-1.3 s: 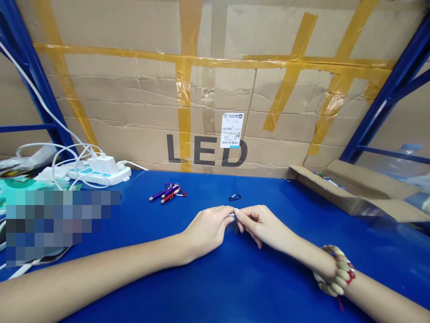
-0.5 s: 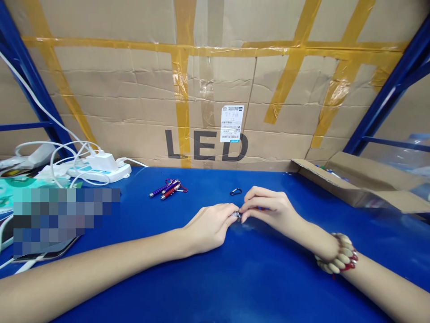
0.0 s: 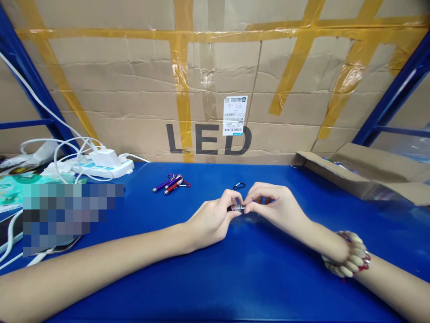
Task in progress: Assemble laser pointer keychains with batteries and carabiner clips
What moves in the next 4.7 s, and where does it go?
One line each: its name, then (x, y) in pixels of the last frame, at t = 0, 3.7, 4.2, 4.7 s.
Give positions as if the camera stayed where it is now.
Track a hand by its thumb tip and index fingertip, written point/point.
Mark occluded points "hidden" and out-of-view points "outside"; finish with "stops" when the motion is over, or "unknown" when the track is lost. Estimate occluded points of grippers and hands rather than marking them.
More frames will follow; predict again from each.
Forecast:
black laser pointer: (234, 208) (220, 187) stops
small open cardboard box: (363, 176) hidden hidden (343, 187)
silver end cap with ring: (243, 208) (273, 211) stops
left hand: (235, 211)/(240, 204) (231, 187)/(227, 186) stops

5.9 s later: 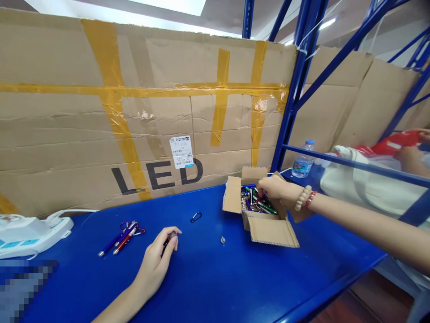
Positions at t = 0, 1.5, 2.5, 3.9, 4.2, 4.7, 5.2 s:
black laser pointer: (169, 240) (166, 243) (166, 238) (150, 244) (150, 244) (152, 243) hidden
red laser pointer: hidden hidden (243, 194) (181, 274) (167, 288) (155, 294) (157, 285)
small open cardboard box: (259, 208) (259, 208) (259, 208) (268, 205) (273, 194) stops
red carabiner clip: hidden hidden (245, 176) (183, 247) (182, 257) (173, 275) (174, 267)
left hand: (175, 235)/(179, 234) (176, 238)/(178, 235) (171, 235)/(173, 244) (185, 250)/(190, 242) (184, 265)/(192, 258) (167, 270)/(181, 278) (177, 259)/(181, 271)
right hand: (264, 195)/(260, 199) (259, 189)/(256, 191) (246, 172)/(243, 170) (249, 216)/(239, 218) (266, 209)/(260, 211) (150, 248)/(146, 242) (218, 219)/(210, 222)

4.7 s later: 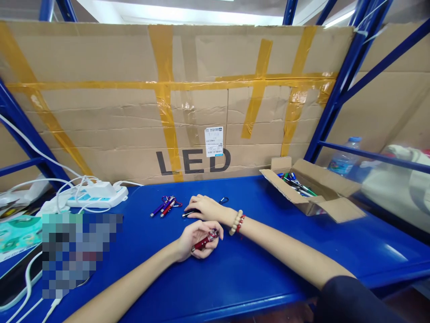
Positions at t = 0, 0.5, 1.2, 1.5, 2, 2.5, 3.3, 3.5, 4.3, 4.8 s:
black laser pointer: (191, 213) hidden hidden hidden (317, 233) (298, 223) (274, 209) stops
red laser pointer: (202, 243) (201, 239) (201, 237) (201, 237) (202, 237) (204, 235) (203, 228) (203, 228) (207, 225) (204, 221)
red carabiner clip: (214, 233) (214, 230) (213, 226) (213, 226) (214, 225) (215, 223) (207, 210) (209, 211) (217, 219) (216, 207)
silver end cap with ring: (210, 237) (210, 234) (210, 230) (210, 229) (211, 229) hidden hidden hidden hidden (212, 210)
left hand: (210, 229)/(220, 237) (216, 224)/(219, 234) (214, 221)/(218, 230) (215, 220)/(218, 229) (216, 221)/(218, 230) (218, 218)/(221, 223) (214, 213)/(217, 211) (214, 214)/(217, 212) (212, 224)/(219, 226) (213, 211)/(215, 220)
right hand: (189, 216)/(185, 211) (247, 202)/(239, 204) (259, 187)/(258, 189) (261, 198)/(256, 198) (304, 237)/(303, 232) (272, 210)/(266, 212) (277, 192)/(275, 184) (293, 192)/(287, 185) (205, 222)/(201, 213) (218, 207)/(216, 212)

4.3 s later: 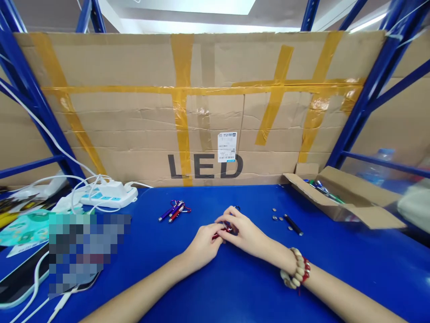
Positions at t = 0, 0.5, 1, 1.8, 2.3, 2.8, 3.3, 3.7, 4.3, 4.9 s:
red laser pointer: (218, 235) (215, 230) (212, 226) (214, 233) (219, 231) (219, 232) (218, 232) (221, 232) (220, 233) (216, 220)
red carabiner clip: (228, 229) (228, 216) (222, 221) (226, 226) (225, 217) (225, 216) hidden hidden hidden hidden
left hand: (223, 234)/(230, 237) (224, 220)/(226, 230) (226, 222)/(223, 228) (225, 226)/(222, 239) (230, 229)/(227, 236) (229, 231)/(228, 236) (227, 230)/(228, 232) (227, 233)/(231, 232) (222, 233)/(228, 230) (220, 220)/(224, 218)
right hand: (216, 232)/(211, 221) (231, 216)/(228, 221) (229, 226)/(223, 225) (231, 228)/(222, 225) (230, 219)/(221, 214) (229, 218)/(220, 214) (228, 220)/(224, 225) (227, 224)/(223, 226) (233, 226)/(229, 228) (227, 235)/(223, 229)

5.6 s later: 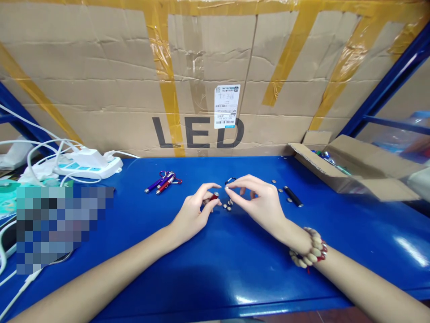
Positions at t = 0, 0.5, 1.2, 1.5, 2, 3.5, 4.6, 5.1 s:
left hand: (217, 199)/(221, 189) (217, 203)/(222, 186) (215, 193)/(217, 189) (218, 199)/(218, 196) (221, 205)/(221, 198) (222, 207)/(223, 205) (220, 200)/(223, 203) (219, 198)/(223, 201)
right hand: (229, 191)/(226, 190) (222, 203)/(217, 203) (225, 208)/(224, 207) (226, 207)/(226, 206) (225, 204)/(217, 202) (223, 199)/(223, 201) (231, 200)/(226, 196) (233, 198)/(231, 199)

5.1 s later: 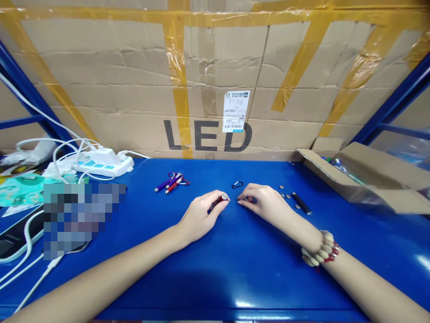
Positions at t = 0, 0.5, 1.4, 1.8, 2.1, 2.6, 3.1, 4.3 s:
red laser pointer: (216, 203) (218, 202) (221, 204) (225, 210) (226, 214) (225, 208) (216, 197) (212, 199)
red carabiner clip: (249, 199) (241, 207) (245, 209) hidden hidden hidden (242, 203) (227, 209)
silver end cap with ring: hidden hidden (231, 200) (235, 209) (234, 214) (232, 206) (224, 193) (214, 188)
left hand: (226, 201)/(230, 204) (226, 202)/(232, 201) (226, 204)/(231, 203) (228, 211)/(235, 211) (227, 214)/(233, 216) (227, 209)/(235, 207) (222, 195)/(223, 203) (224, 199)/(216, 203)
right hand: (240, 201)/(238, 202) (234, 193)/(231, 190) (234, 201)/(232, 201) (234, 211)/(236, 210) (232, 215)/(236, 215) (231, 210)/(237, 214) (244, 207)/(244, 203) (231, 214)/(222, 206)

